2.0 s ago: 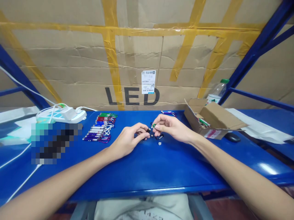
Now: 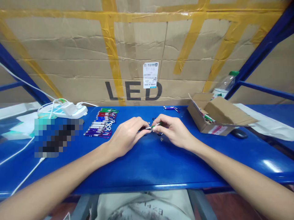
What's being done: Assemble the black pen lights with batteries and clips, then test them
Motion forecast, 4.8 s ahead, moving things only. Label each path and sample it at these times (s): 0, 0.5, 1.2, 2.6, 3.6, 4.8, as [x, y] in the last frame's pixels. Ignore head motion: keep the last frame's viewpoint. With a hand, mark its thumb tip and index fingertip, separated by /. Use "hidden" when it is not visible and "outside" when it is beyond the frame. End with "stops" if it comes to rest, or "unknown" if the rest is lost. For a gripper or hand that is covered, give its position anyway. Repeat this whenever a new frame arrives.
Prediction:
right hand: [152, 127]/[154, 128] [153, 127]/[155, 130] [153, 126]/[154, 131] [152, 125]/[156, 128] [152, 131]/[151, 128] [206, 110]/[211, 114]

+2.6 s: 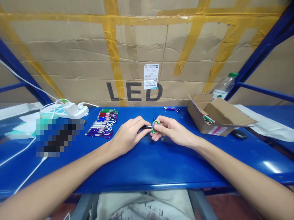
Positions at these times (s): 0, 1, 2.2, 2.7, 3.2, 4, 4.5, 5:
black pen light: [145, 127] [144, 128] [142, 126] [140, 125] [140, 126] [140, 126] [140, 126] [139, 121]
left hand: [151, 130]/[151, 128] [150, 129]/[150, 128] [148, 126]/[148, 126] [148, 124]/[146, 124] [148, 126]/[147, 124] [148, 127]/[147, 125] [148, 127]/[147, 125] [144, 120]/[146, 121]
right hand: [153, 126]/[156, 129] [152, 131]/[152, 128] [206, 111]/[211, 115] [158, 138]/[162, 141] [204, 107]/[204, 110] [170, 120]/[176, 125] [176, 116]/[182, 121] [160, 134]/[162, 134]

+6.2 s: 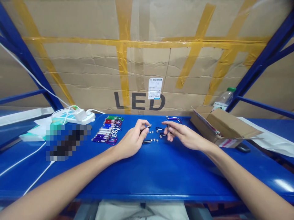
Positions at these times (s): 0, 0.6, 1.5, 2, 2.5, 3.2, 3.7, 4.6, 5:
black pen light: [144, 129] [145, 130] [143, 126] [142, 126] [141, 127] [143, 130] [142, 127] [144, 132] [148, 153]
black carabiner clip: [164, 134] [165, 134] [162, 112] [158, 120] [153, 125] [152, 126] [152, 125] [158, 134] [160, 153]
left hand: [148, 129]/[149, 127] [149, 130]/[150, 127] [147, 128]/[149, 124] [146, 128]/[149, 124] [146, 128]/[148, 124] [150, 131]/[150, 129] [147, 127]/[147, 126] [149, 135]/[150, 133] [151, 156]/[149, 153]
right hand: [167, 128]/[160, 125] [165, 132]/[158, 128] [162, 116]/[159, 108] [157, 124]/[154, 122] [153, 128]/[151, 130] [152, 129]/[148, 129] [152, 129]/[147, 128] [162, 133]/[160, 138] [165, 153]/[168, 155]

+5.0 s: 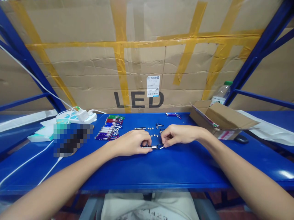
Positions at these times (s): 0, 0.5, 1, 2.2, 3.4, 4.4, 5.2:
black pen light: [144, 138] [144, 138] [144, 138] [144, 138] [146, 136] [142, 131] [146, 132]
left hand: [151, 150]/[149, 147] [149, 132]/[149, 132] [145, 131]/[144, 132] [146, 131]/[144, 132] [145, 137]/[144, 136] [149, 131]/[147, 129] [152, 135]/[150, 134]
right hand: [164, 147]/[168, 148] [158, 129]/[161, 131] [150, 149]/[149, 142] [151, 148]/[150, 147] [153, 135]/[155, 137] [155, 130]/[155, 131] [150, 131]/[152, 128]

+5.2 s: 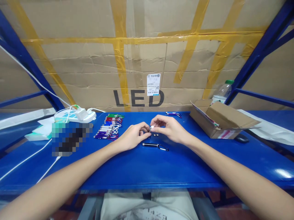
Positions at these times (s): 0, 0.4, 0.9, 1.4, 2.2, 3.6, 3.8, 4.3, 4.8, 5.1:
silver button battery: [155, 135] [155, 135] hidden hidden hidden [150, 129] [150, 129] hidden hidden hidden
silver button battery: [158, 135] [158, 135] [158, 135] [158, 135] [158, 135] [158, 135] [158, 135] [158, 135] [153, 131] [151, 129]
right hand: [150, 130]/[152, 127] [149, 132]/[150, 128] [147, 131]/[150, 127] [147, 131]/[149, 128] [155, 137]/[154, 136] [148, 132]/[153, 131] [147, 132]/[153, 131] [158, 133]/[157, 134] [158, 135]/[159, 136] [152, 129]/[155, 129]

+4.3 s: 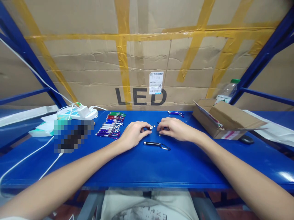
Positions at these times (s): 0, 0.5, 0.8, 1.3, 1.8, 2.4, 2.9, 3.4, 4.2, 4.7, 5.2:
silver button battery: [160, 136] [155, 131] [153, 128] [153, 129] hidden hidden hidden hidden hidden hidden hidden
pen light end cap: hidden hidden hidden hidden [162, 130] [155, 126] stops
left hand: [151, 132]/[151, 130] [151, 133]/[151, 130] [152, 134]/[152, 132] [155, 135]/[153, 135] [152, 133]/[153, 130] [153, 132]/[154, 128] [152, 129]/[153, 129] [151, 129]/[151, 130] [151, 127]/[148, 128] stops
right hand: [160, 132]/[159, 133] [160, 134]/[160, 135] [154, 128]/[157, 128] [150, 132]/[156, 130] [161, 119]/[161, 122] [159, 125]/[158, 126] [157, 127]/[157, 128] [153, 128]/[155, 130] [153, 125]/[155, 129] [159, 116]/[161, 122] [165, 129]/[166, 131]

